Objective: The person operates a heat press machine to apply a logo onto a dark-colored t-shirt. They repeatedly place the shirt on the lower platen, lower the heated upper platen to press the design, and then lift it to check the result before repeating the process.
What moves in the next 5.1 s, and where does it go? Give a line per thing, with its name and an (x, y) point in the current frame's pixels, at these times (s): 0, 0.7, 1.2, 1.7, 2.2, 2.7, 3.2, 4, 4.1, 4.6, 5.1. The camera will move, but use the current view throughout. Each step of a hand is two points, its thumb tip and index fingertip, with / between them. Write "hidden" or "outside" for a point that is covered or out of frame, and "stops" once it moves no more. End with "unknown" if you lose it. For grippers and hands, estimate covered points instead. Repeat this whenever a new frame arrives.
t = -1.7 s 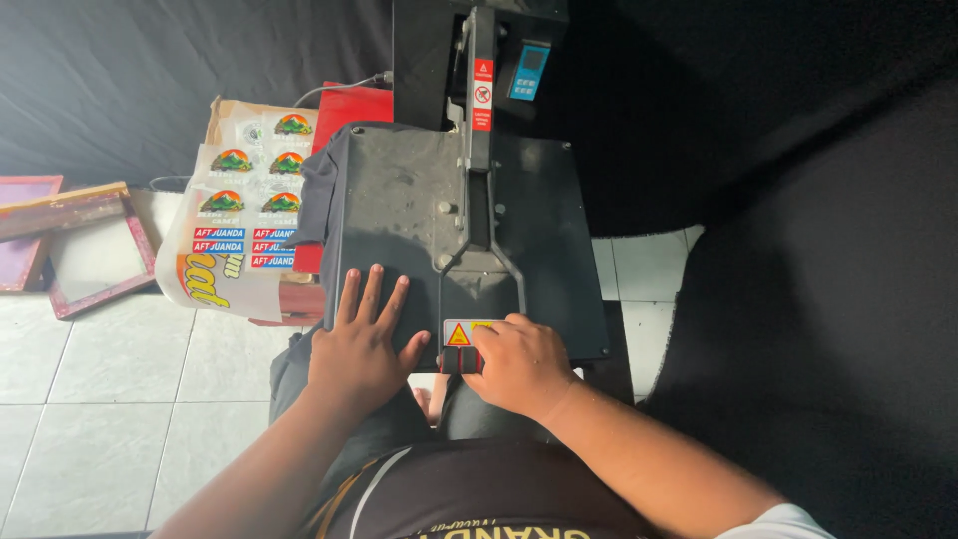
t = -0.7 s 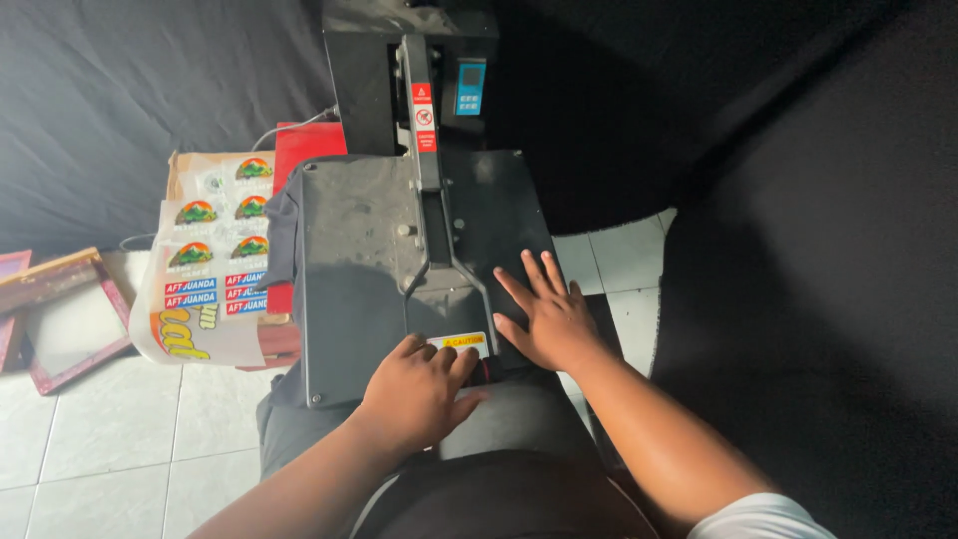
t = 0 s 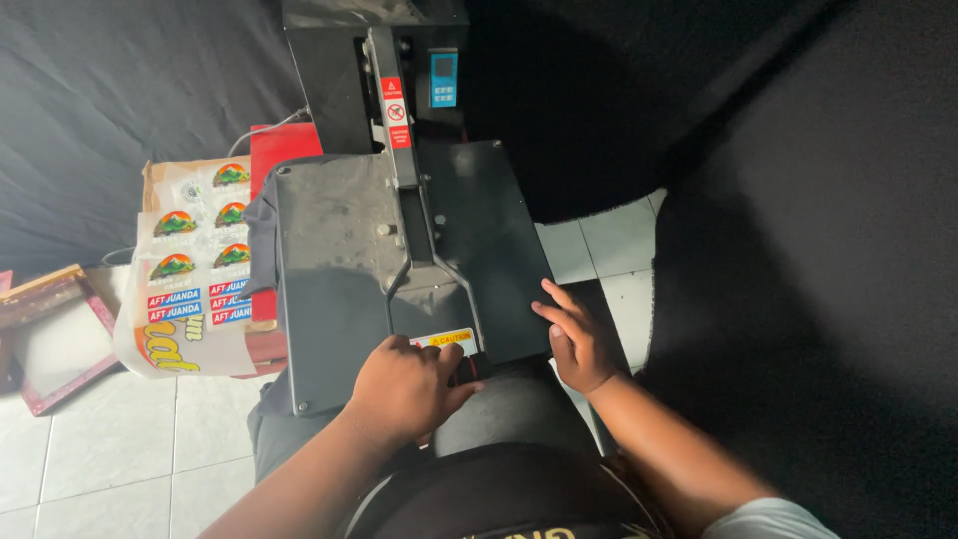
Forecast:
press lever with black and red grip: (442, 371) (444, 373) (444, 373) (444, 373) (444, 373) (446, 375) (460, 367) (459, 364) (465, 354) stops
left hand: (481, 388)/(438, 368) (420, 407)/(389, 343) (390, 343)/(364, 286) (428, 406)/(403, 334) (360, 397)/(337, 343) (368, 311)/(330, 271) (323, 354)/(294, 340) (316, 360)/(291, 318) (316, 358)/(291, 315) (305, 367)/(298, 325) (295, 407)/(312, 366)
right hand: (556, 326)/(535, 306) (509, 361)/(487, 329) (485, 304)/(472, 267) (470, 382)/(455, 324) (520, 354)/(510, 305) (439, 405)/(438, 360) (458, 384)/(452, 356) (436, 428)/(430, 353) (512, 348)/(495, 310) (569, 327)/(542, 307) (577, 322)/(551, 302)

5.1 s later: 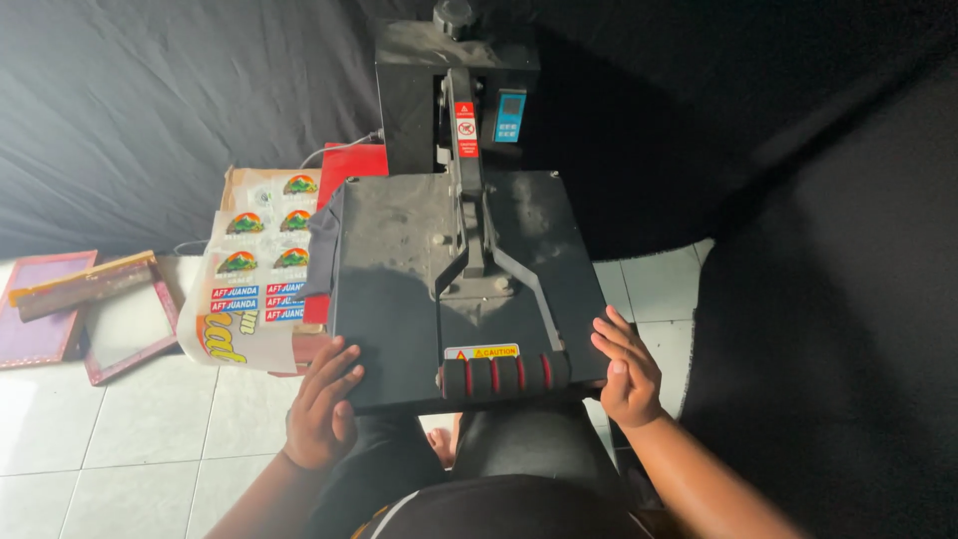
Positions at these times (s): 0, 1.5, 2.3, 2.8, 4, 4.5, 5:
black heat press upper platen: (464, 284) (474, 198) stops
left hand: (341, 406)/(359, 369) (420, 364)/(409, 323) (428, 373)/(409, 324) (425, 389)/(410, 341) (456, 415)/(452, 363) (339, 389)/(328, 353) (294, 195)/(255, 263)
right hand: (621, 360)/(596, 337) (531, 336)/(530, 305) (518, 356)/(514, 318) (526, 368)/(517, 332) (465, 418)/(454, 373) (608, 349)/(603, 331) (684, 192)/(686, 233)

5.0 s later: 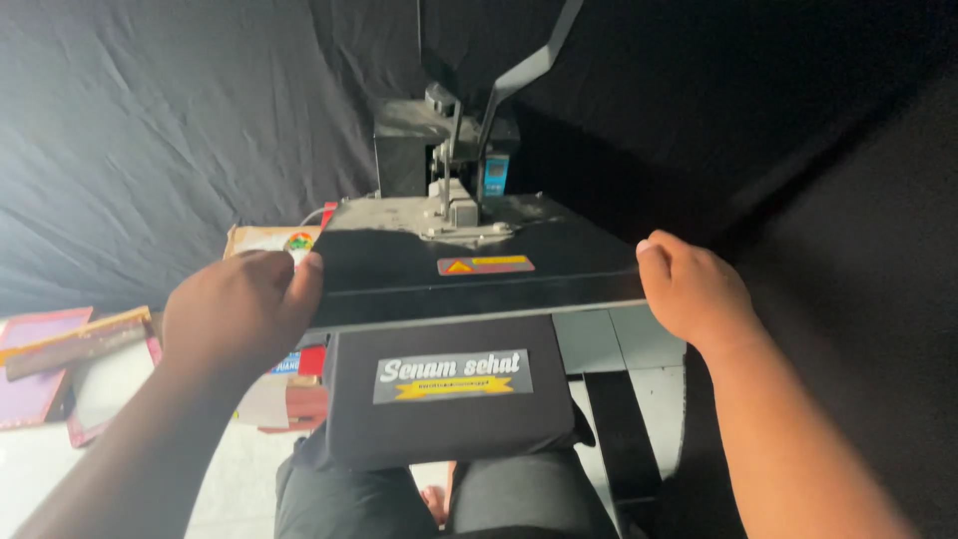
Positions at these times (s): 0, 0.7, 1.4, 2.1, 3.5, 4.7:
left hand: (307, 256)/(268, 318) (342, 330)/(337, 332) (398, 393)/(397, 358) (416, 405)/(402, 359) (417, 424)/(400, 381) (407, 434)/(386, 389)
right hand: (655, 247)/(660, 283) (603, 314)/(602, 316) (527, 384)/(519, 354) (501, 388)/(497, 351) (521, 379)/(523, 353) (522, 407)/(520, 371)

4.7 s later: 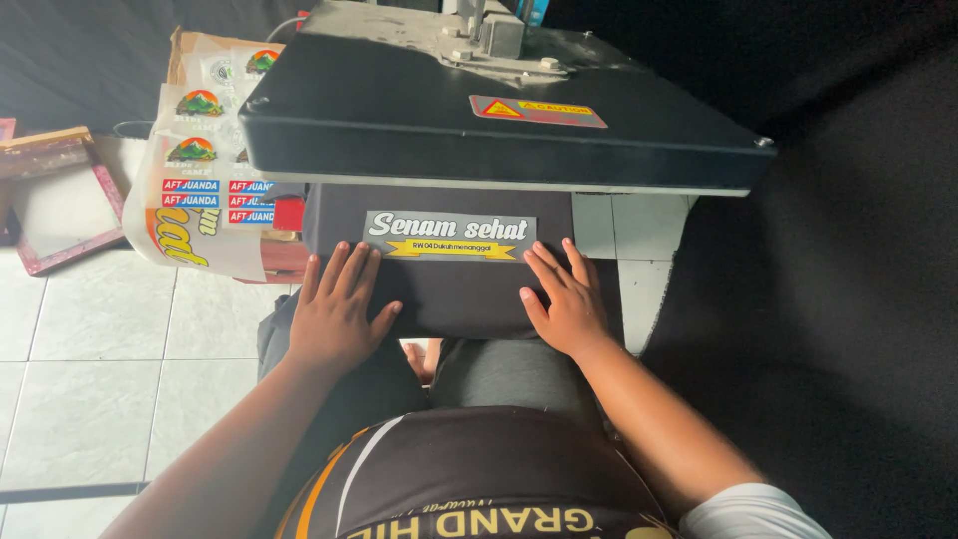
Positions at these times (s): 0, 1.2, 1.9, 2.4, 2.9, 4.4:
left hand: (399, 306)/(377, 256) (354, 253)/(326, 221) (320, 214)/(309, 239) (312, 207)/(307, 223) (317, 301)/(310, 305) (426, 354)/(433, 302)
right hand: (524, 291)/(528, 254) (565, 243)/(581, 248) (569, 233)/(581, 261) (572, 224)/(573, 241) (574, 301)/(596, 318) (475, 356)/(456, 314)

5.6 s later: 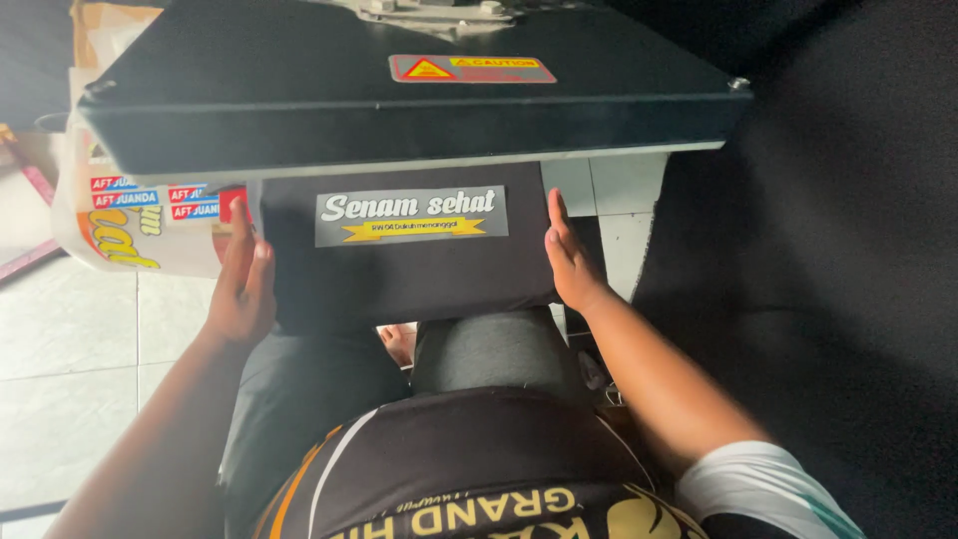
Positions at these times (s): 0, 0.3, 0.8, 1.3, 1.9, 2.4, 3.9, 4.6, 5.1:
black heat press upper platen: (419, 63) (419, 63) (419, 63) (448, 74) (434, 69) (412, 139) stops
left hand: (264, 248)/(234, 201) (255, 236)/(240, 199) (46, 159)/(126, 208) (80, 119)/(86, 174) (98, 93)/(70, 219) (237, 271)/(218, 314) (350, 251)/(318, 192) (360, 264)/(314, 196) (377, 236)/(334, 172)
right hand: (552, 229)/(551, 190) (547, 227)/(545, 218) (692, 164)/(666, 176) (755, 59)/(725, 161) (724, 84)/(710, 151) (618, 234)/(624, 251) (515, 235)/(499, 183) (510, 225)/(499, 176) (430, 300)/(432, 271)

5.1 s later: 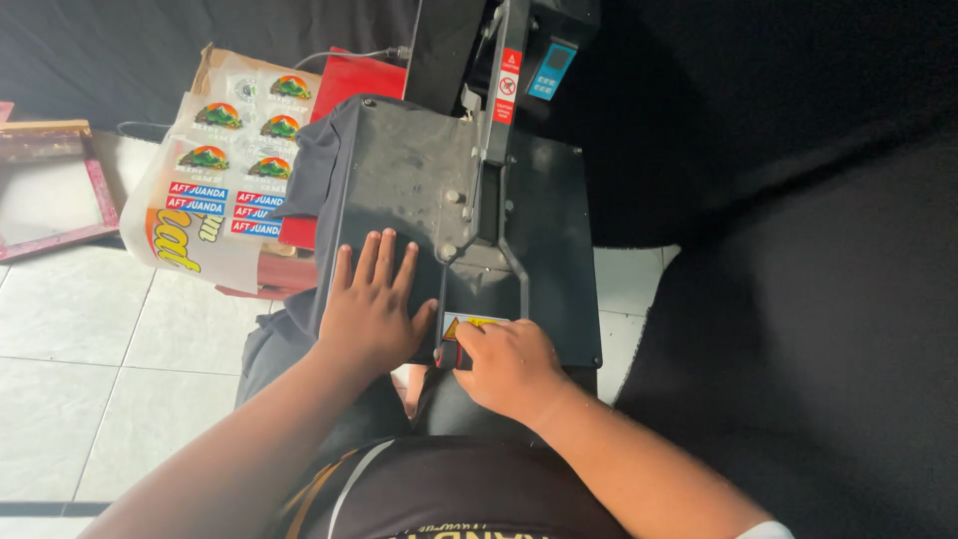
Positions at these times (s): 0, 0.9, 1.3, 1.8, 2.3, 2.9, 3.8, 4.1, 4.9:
left hand: (434, 305)/(411, 249) (439, 316)/(429, 260) (428, 313)/(413, 274) (501, 383)/(494, 345) (502, 384)/(514, 337) (498, 378)/(487, 349) (508, 380)/(504, 338) (510, 378)/(497, 343) (511, 378)/(508, 338)
right hand: (459, 365)/(466, 341) (456, 364)/(474, 337) (460, 365)/(488, 319) (528, 313)/(534, 260) (527, 328)/(538, 264) (514, 328)/(530, 267) (514, 334)/(522, 271) stops

